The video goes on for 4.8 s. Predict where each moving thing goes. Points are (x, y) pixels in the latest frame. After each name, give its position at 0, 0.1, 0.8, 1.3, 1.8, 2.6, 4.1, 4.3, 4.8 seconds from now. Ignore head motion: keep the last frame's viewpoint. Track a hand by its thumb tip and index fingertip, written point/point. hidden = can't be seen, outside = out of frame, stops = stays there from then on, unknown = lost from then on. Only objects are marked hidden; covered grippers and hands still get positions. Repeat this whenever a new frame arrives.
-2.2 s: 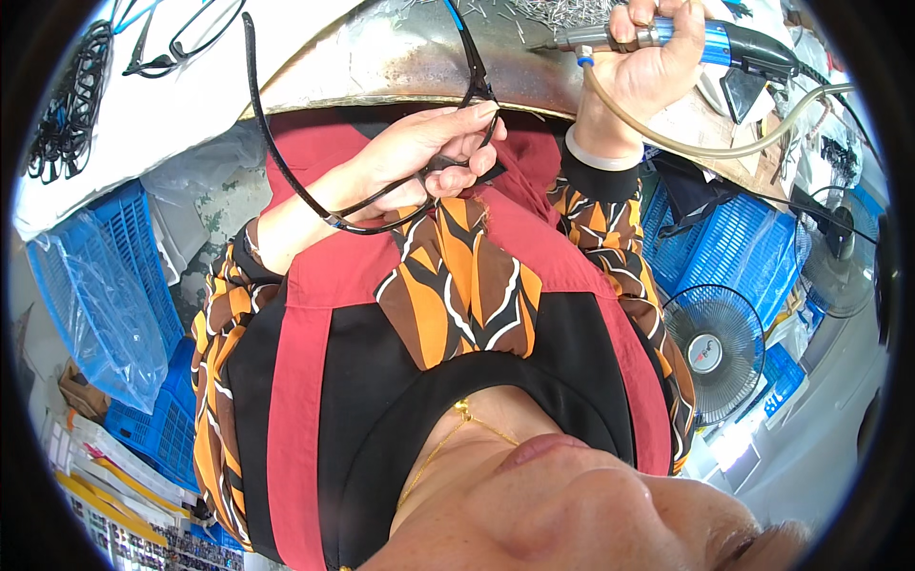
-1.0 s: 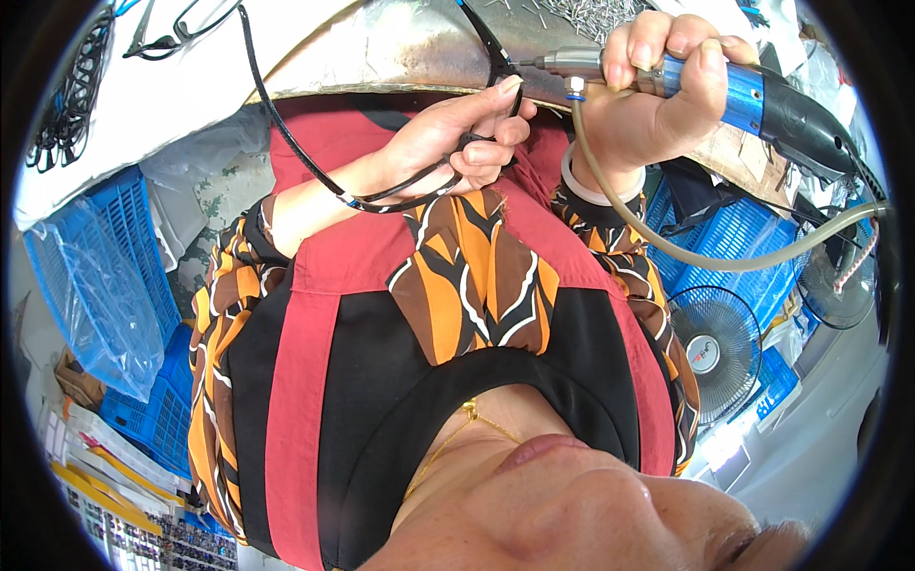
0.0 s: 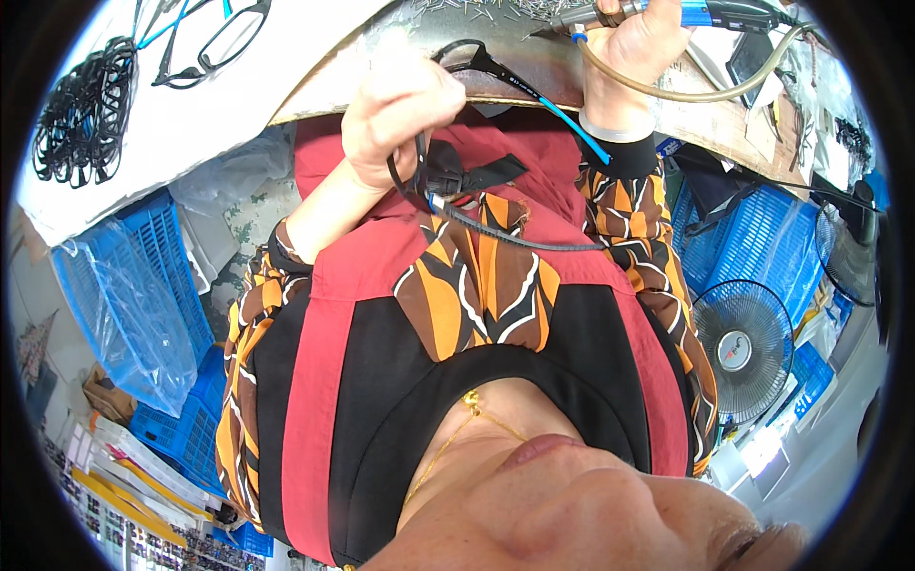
blue and black electric screwdriver: (686, 11) (691, 8) (543, 14) (726, 12) (736, 18) stops
black glasses frame with blue arms: (419, 121) (417, 125) (418, 125) (255, 164) (200, 46) hidden hidden hidden hidden
black glasses frame front: hidden hidden hidden hidden hidden hidden (368, 177) (405, 147) (416, 148)
black and blue temple arm: hidden hidden hidden hidden hidden hidden (553, 144) (545, 27) (560, 39)
black and blue temple arm: hidden hidden hidden hidden hidden hidden hidden (496, 24) (532, 33)
left hand: (450, 114)/(460, 100) (455, 124)/(457, 110) (460, 120)/(453, 117) (324, 172)/(256, 117) (237, 59)/(214, 56) unknown

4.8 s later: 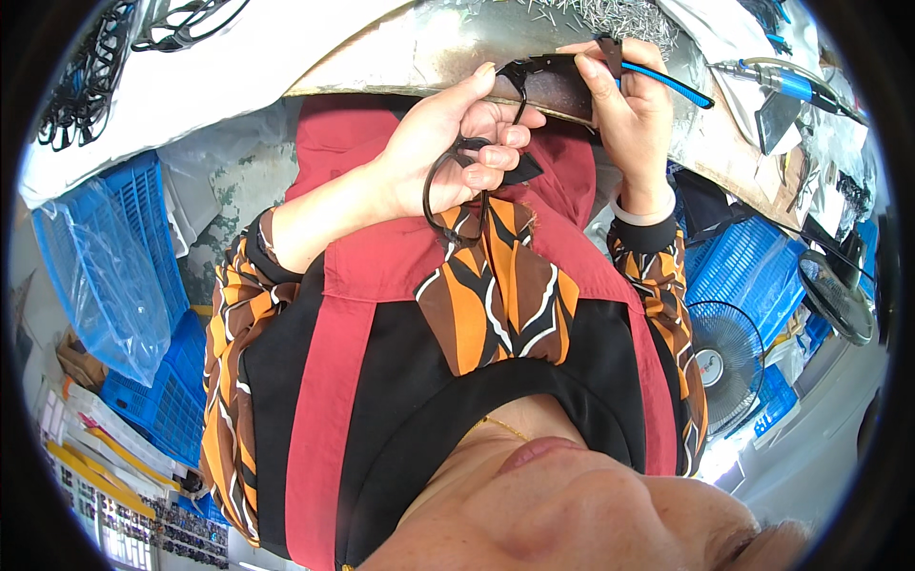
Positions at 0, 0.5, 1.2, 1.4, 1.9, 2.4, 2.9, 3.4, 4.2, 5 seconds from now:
blue and black electric screwdriver: (788, 83) (788, 83) (788, 83) (788, 83) (788, 83) (788, 83) (788, 83) (788, 83) (788, 83) (786, 64)
black glasses frame front: (466, 144) (456, 142) (462, 62) (472, 88) (475, 101) (466, 96) (478, 112) (462, 105) (478, 117) (353, 26)
black and blue temple arm: (636, 67) (597, 25) outside (448, 30) (512, 58) (550, 80) (572, 148) (556, 97) (589, 141) (371, 129)
black and blue temple arm: (612, 54) (620, 37) (632, 15) (632, 15) (609, 42) hidden hidden hidden hidden hidden
black and blue temple arm: hidden hidden hidden hidden hidden hidden hidden (697, 42) (601, 34) (591, 50)
left hand: (480, 60)/(535, 123) (480, 59)/(532, 123) (442, 46)/outside (501, 105)/(433, 43) (503, 140)/(438, 83) (494, 140)/(457, 89) (496, 159)/(470, 106) (486, 150)/(457, 99) (504, 147)/(467, 123) outside
right hand: (570, 56)/(569, 45) (586, 7)/outside (685, 27)/outside (648, 8)/outside (613, 2)/outside unknown

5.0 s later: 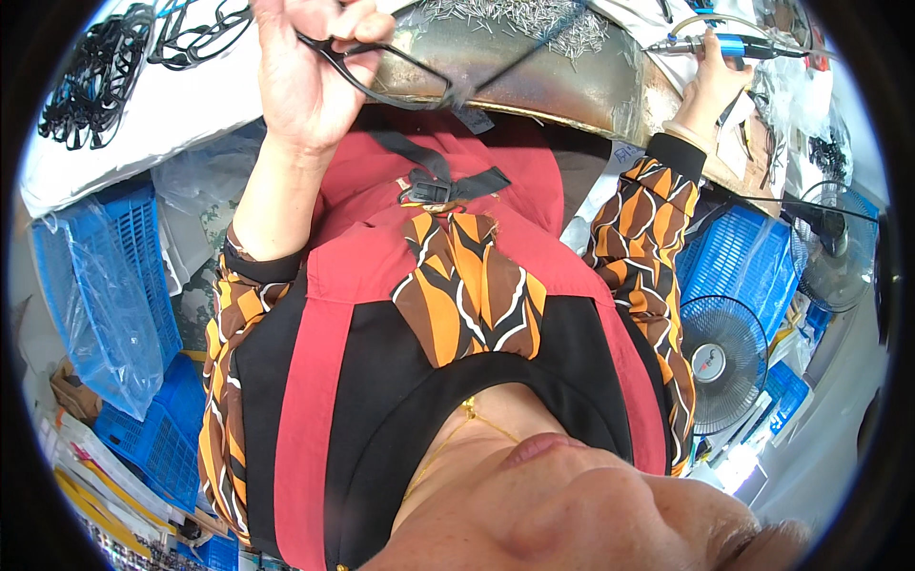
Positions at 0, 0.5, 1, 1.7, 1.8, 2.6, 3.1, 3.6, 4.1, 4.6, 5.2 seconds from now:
blue and black electric screwdriver: (728, 46) (665, 20) (668, 49) (656, 66) (652, 64) (662, 19) (647, 3) (529, 22) (709, 39) (705, 23) (705, 47)
black glasses frame front: (337, 50) (420, 177) (432, 164) (436, 172) (436, 171) (408, 83) (407, 116) (404, 129) (246, 149) (201, 38) hidden
black and blue temple arm: (353, 137) (251, 157) (275, 148) (269, 148) (269, 150) (497, 208) (493, 241) (504, 237) hidden hidden hidden
black and blue temple arm: (529, 51) (460, 36) (443, 44) (441, 47) (441, 47) (539, 99) (537, 113) (530, 125) (365, 114) hidden hidden
left hand: outside (475, 107)/(490, 140) (466, 94)/(490, 132) (468, 98)/(496, 133) (467, 98)/(495, 133) (435, 76)/(429, 59) (449, 133)/(444, 112) (443, 135)/(436, 126) (326, 174)/(264, 109) (248, 51)/(237, 17) outside
right hand: (710, 31)/(739, 48) outside outside (624, 9)/outside (614, 8)/outside outside outside outside (702, 15)/(698, 2) outside outside

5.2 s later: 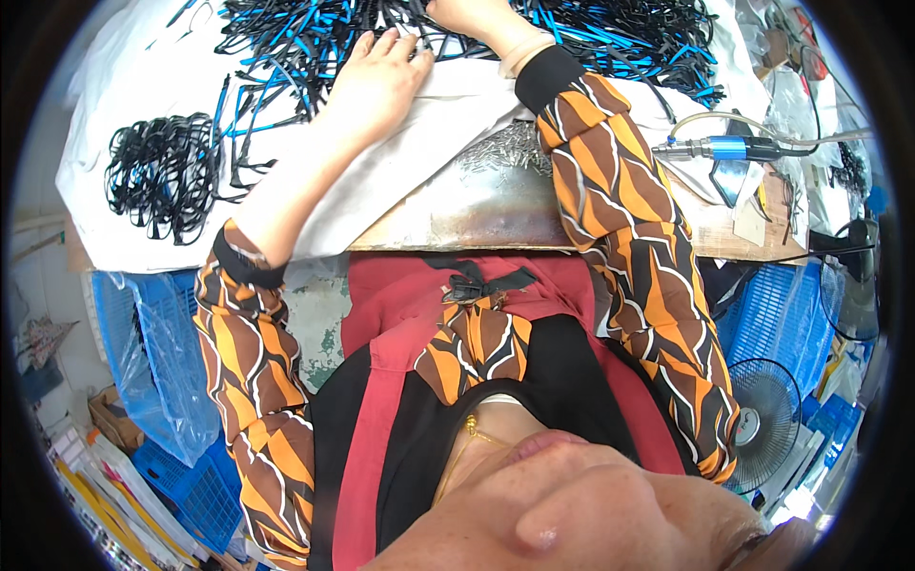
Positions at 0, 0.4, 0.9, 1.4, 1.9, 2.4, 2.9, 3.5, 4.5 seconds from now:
black glasses frame front: hidden hidden hidden (449, 158) (450, 243) (474, 253) (469, 247) (464, 277) (466, 288)
black and blue temple arm: hidden hidden hidden hidden (566, 172) (590, 185) (577, 165) (514, 296) (505, 277)
black and blue temple arm: hidden hidden hidden hidden (554, 170) (571, 175) (561, 177) (576, 181) (513, 195)
left hand: (411, 74)/(422, 47) (418, 61)/(437, 44) outside (430, 131)/(441, 101) (450, 250)/(447, 243) (500, 283)/(475, 257) (487, 268)/(460, 265) (469, 212)/(517, 254) (471, 219)/(520, 253)
right hand: outside outside (669, 97)/(671, 79) (648, 72)/(656, 63) (549, 153)/(554, 144) (535, 165)/(542, 158) (523, 168)/(533, 157) (534, 162)/(537, 158) (506, 179)/(510, 174)

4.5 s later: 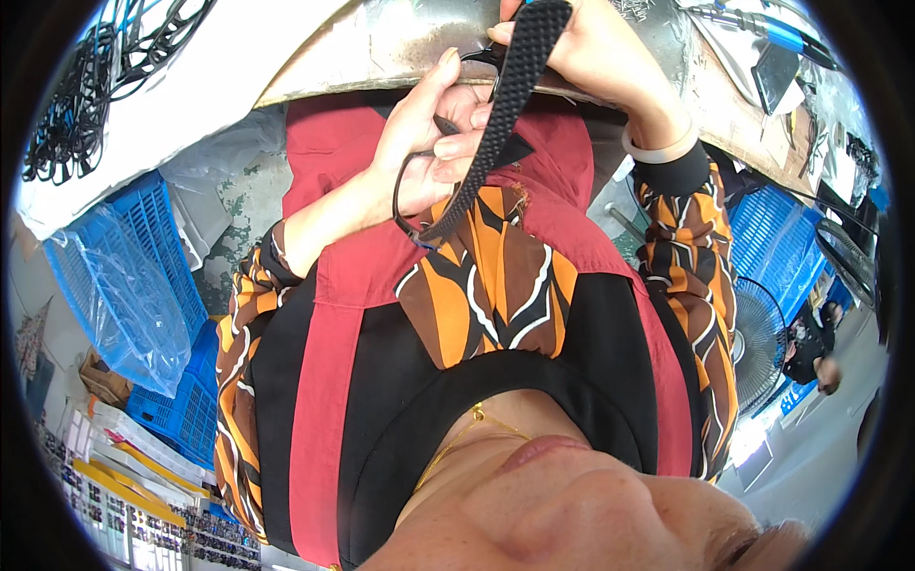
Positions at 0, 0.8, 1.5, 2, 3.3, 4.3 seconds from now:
blue and black electric screwdriver: (781, 34) (781, 34) (786, 28) (739, 7) (723, 46) outside
black glasses frame front: (440, 143) (294, 17) (399, 133) (444, 151) (453, 148) (420, 91)
black and blue temple arm: (497, 128) (330, 162) (174, 227) (260, 144) (264, 136) (479, 301)
black and blue temple arm: (512, 21) (525, 4) outside (467, 1) (450, 7) (304, 13)
left hand: (448, 49)/(521, 97) outside (440, 27)/(487, 61) (502, 74)/(526, 114) (492, 64)/(527, 103) (393, 14)/(433, 18)
right hand: (503, 0)/outside outside unknown

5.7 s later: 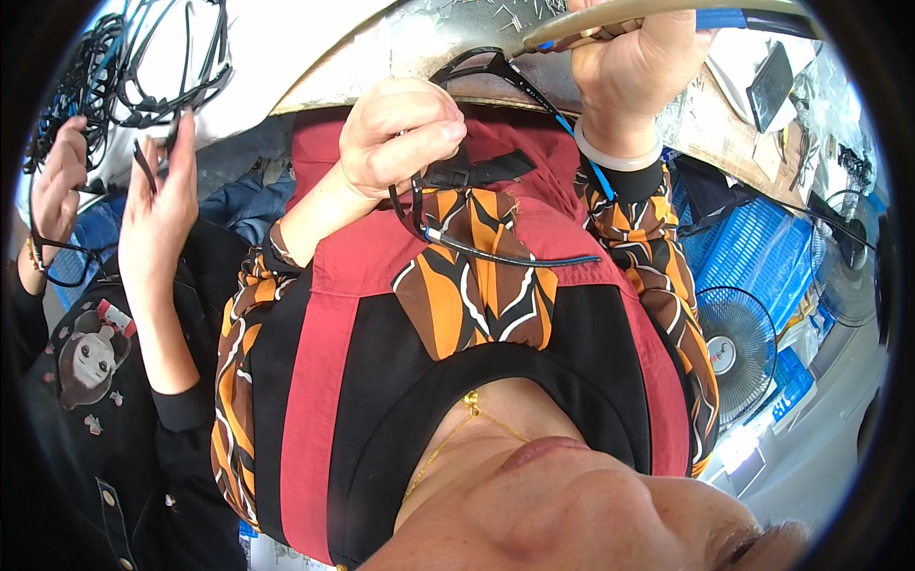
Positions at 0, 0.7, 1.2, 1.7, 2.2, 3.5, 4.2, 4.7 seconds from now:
blue and black electric screwdriver: (708, 17) (663, 6) (740, 34) (795, 90) (796, 60) stops
black glasses frame front: (422, 136) (415, 130) (276, 133) (208, 124) (207, 39) hidden hidden hidden
black and blue temple arm: (515, 260) (512, 235) hidden hidden hidden hidden hidden hidden
black and blue temple arm: (562, 123) (552, 144) (402, 70) (250, 2) outside hidden hidden hidden
left hand: (472, 140)/(465, 124) (481, 121)/(468, 58) (334, 149)/(256, 97) (248, 83)/(206, 70) (266, 13)/outside unknown

